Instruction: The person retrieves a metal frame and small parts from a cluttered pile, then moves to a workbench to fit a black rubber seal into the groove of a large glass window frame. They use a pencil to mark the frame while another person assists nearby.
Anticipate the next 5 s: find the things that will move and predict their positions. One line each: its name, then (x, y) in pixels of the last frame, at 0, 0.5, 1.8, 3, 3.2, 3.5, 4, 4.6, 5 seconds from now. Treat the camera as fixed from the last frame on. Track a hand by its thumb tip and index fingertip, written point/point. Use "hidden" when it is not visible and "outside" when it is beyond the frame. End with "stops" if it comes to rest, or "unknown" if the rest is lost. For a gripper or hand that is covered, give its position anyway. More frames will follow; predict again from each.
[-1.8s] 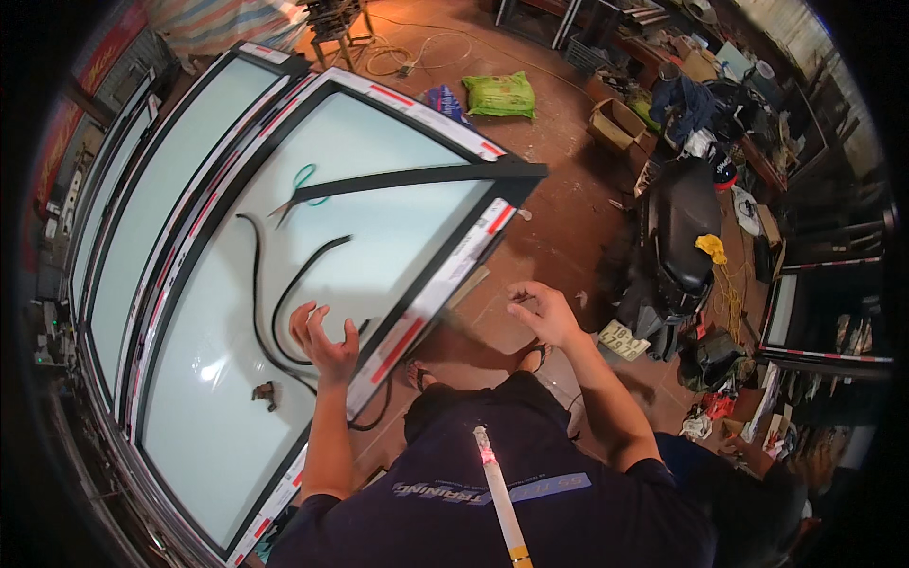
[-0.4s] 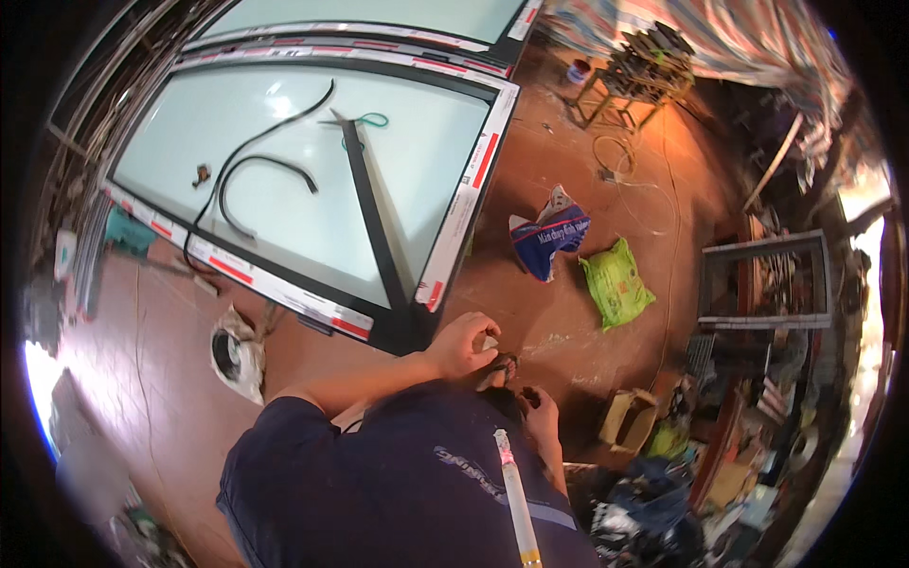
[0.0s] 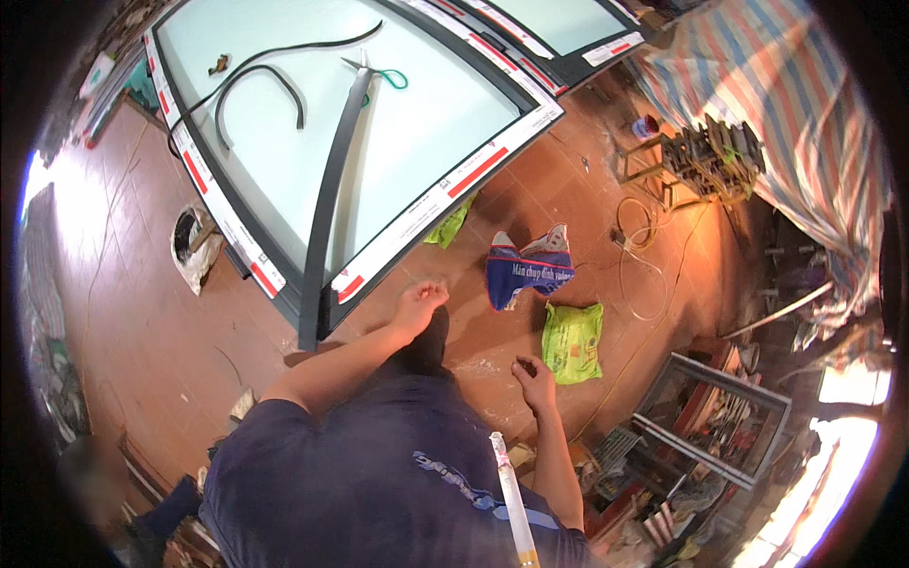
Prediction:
orange-handled glass cutter: hidden hidden hidden hidden hidden hidden hidden (394, 204) (412, 200)
left hand: (443, 293)/(446, 294) (445, 195)/(463, 188) (430, 207)/(443, 207) (436, 206)/(447, 206) (440, 208)/(451, 207) (448, 211)/(459, 209) (461, 212)/(472, 209) (488, 202)/(498, 202) (496, 220)/(496, 222)
right hand: (513, 366)/(518, 359) (556, 212)/(546, 213) (554, 155)/(530, 150) (556, 156)/(532, 153) (561, 156)/(539, 156) (574, 117)/(567, 113) (523, 116)/(522, 120) (511, 115)/(503, 112) (448, 191)/(429, 173)

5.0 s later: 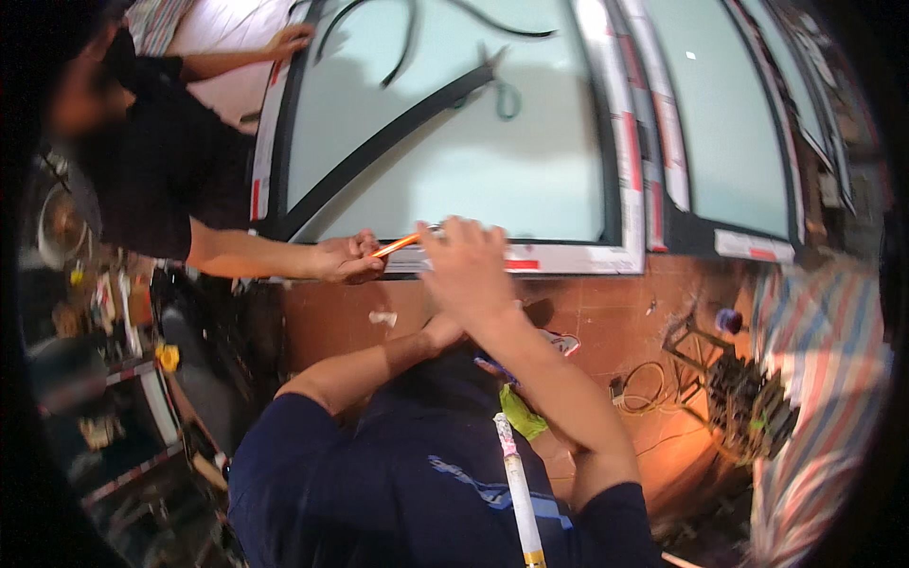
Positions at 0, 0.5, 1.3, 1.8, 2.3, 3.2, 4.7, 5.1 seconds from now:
orange-handled glass cutter: (402, 243) (483, 256) (620, 282) (613, 249) (606, 237) (579, 320) (565, 325) (567, 337)
left hand: (484, 310)/(487, 310) (452, 346)/(452, 350) (490, 274)/(516, 242) (482, 299)/(513, 270) (480, 301)/(514, 272) (640, 225)/(673, 177) (591, 183)/(615, 172) outside
right hand: (433, 265)/(430, 234) (405, 235)/(407, 231) (605, 258)/(609, 264) (615, 244)/(612, 243) (606, 229)/(609, 224) (593, 322)/(583, 315) (580, 330)/(570, 328) (579, 344)/(569, 340)

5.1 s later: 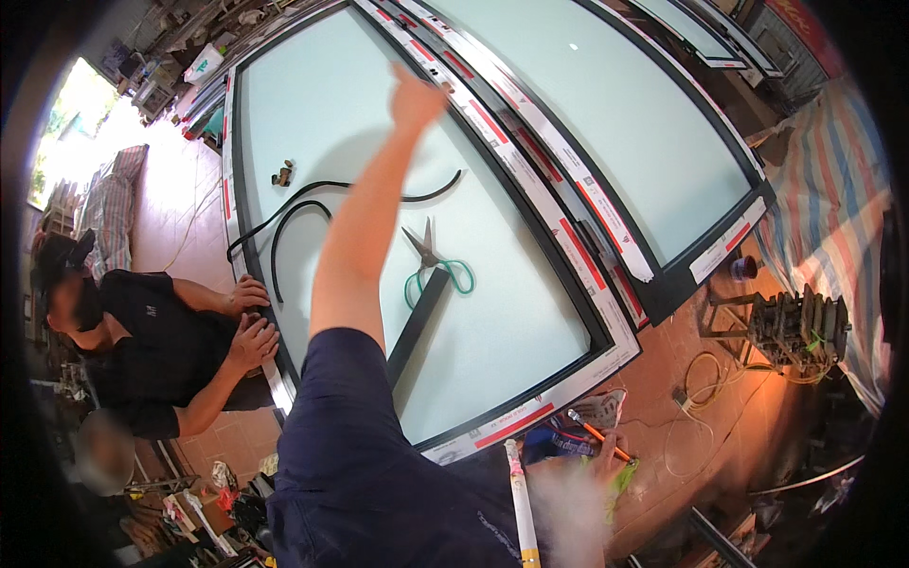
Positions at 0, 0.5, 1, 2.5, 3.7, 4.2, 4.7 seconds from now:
orange-handled glass cutter: (599, 436) (586, 426) (587, 431) (568, 434) (567, 435) (573, 451) (576, 448)
long black glazing bead strip: (466, 131) (466, 131) (466, 131) (466, 131) (466, 131) (494, 163) (483, 155)
left hand: (453, 91)/(399, 67) (512, 194)/(491, 141) (554, 282)/(568, 222) (552, 275)/(573, 266) (559, 284)/(570, 280) (557, 279)/(571, 275) (566, 286)/(569, 284)
right hand: (612, 435)/(603, 436) (598, 421)/(589, 423) (596, 424)/(587, 424) (578, 432)/(567, 426) (578, 433)/(566, 428) (578, 439)/(571, 439) (578, 436)/(569, 439)

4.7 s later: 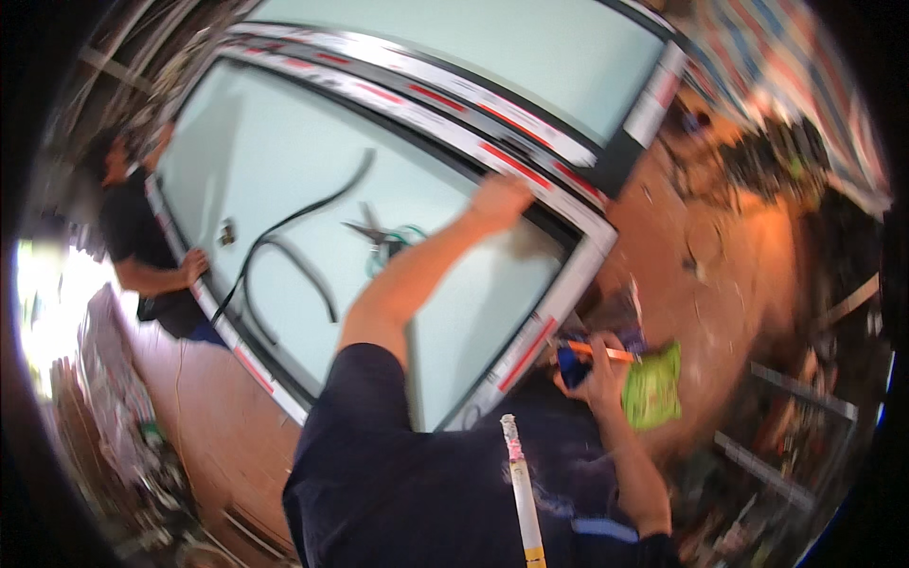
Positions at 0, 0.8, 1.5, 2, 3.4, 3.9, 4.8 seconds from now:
orange-handled glass cutter: (596, 351) (590, 345) (590, 346) (585, 343) (600, 343) (617, 355) (589, 235)
long black glazing bead strip: (384, 124) (373, 115) (369, 125) (368, 121) (382, 166) (387, 172) (487, 242)
left hand: (517, 203)/(519, 200) (521, 208)/(530, 197) (512, 225)/(515, 218) (523, 215)/(527, 209) (479, 256)/(486, 251) (486, 269)/(490, 258) (494, 322)/(489, 277)
right hand: (593, 337)/(586, 344) (590, 333)/(585, 340) (591, 334)/(586, 340) (586, 330)/(581, 336) (609, 333)/(592, 332) (605, 343)/(608, 349) (572, 232)/(573, 230)

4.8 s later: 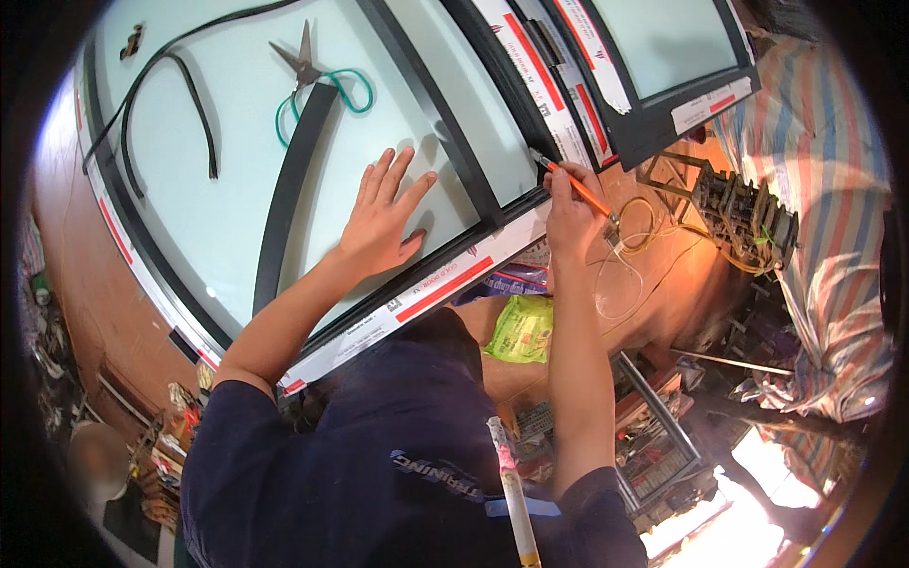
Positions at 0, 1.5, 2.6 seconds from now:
orange-handled glass cutter: (575, 186) (571, 167) (567, 166)
left hand: (415, 231)/(433, 177) (513, 291)/(520, 265) (514, 291)/(519, 268)
right hand: (558, 171)/(559, 169) (555, 153)/(557, 151) (549, 152)/(554, 148)

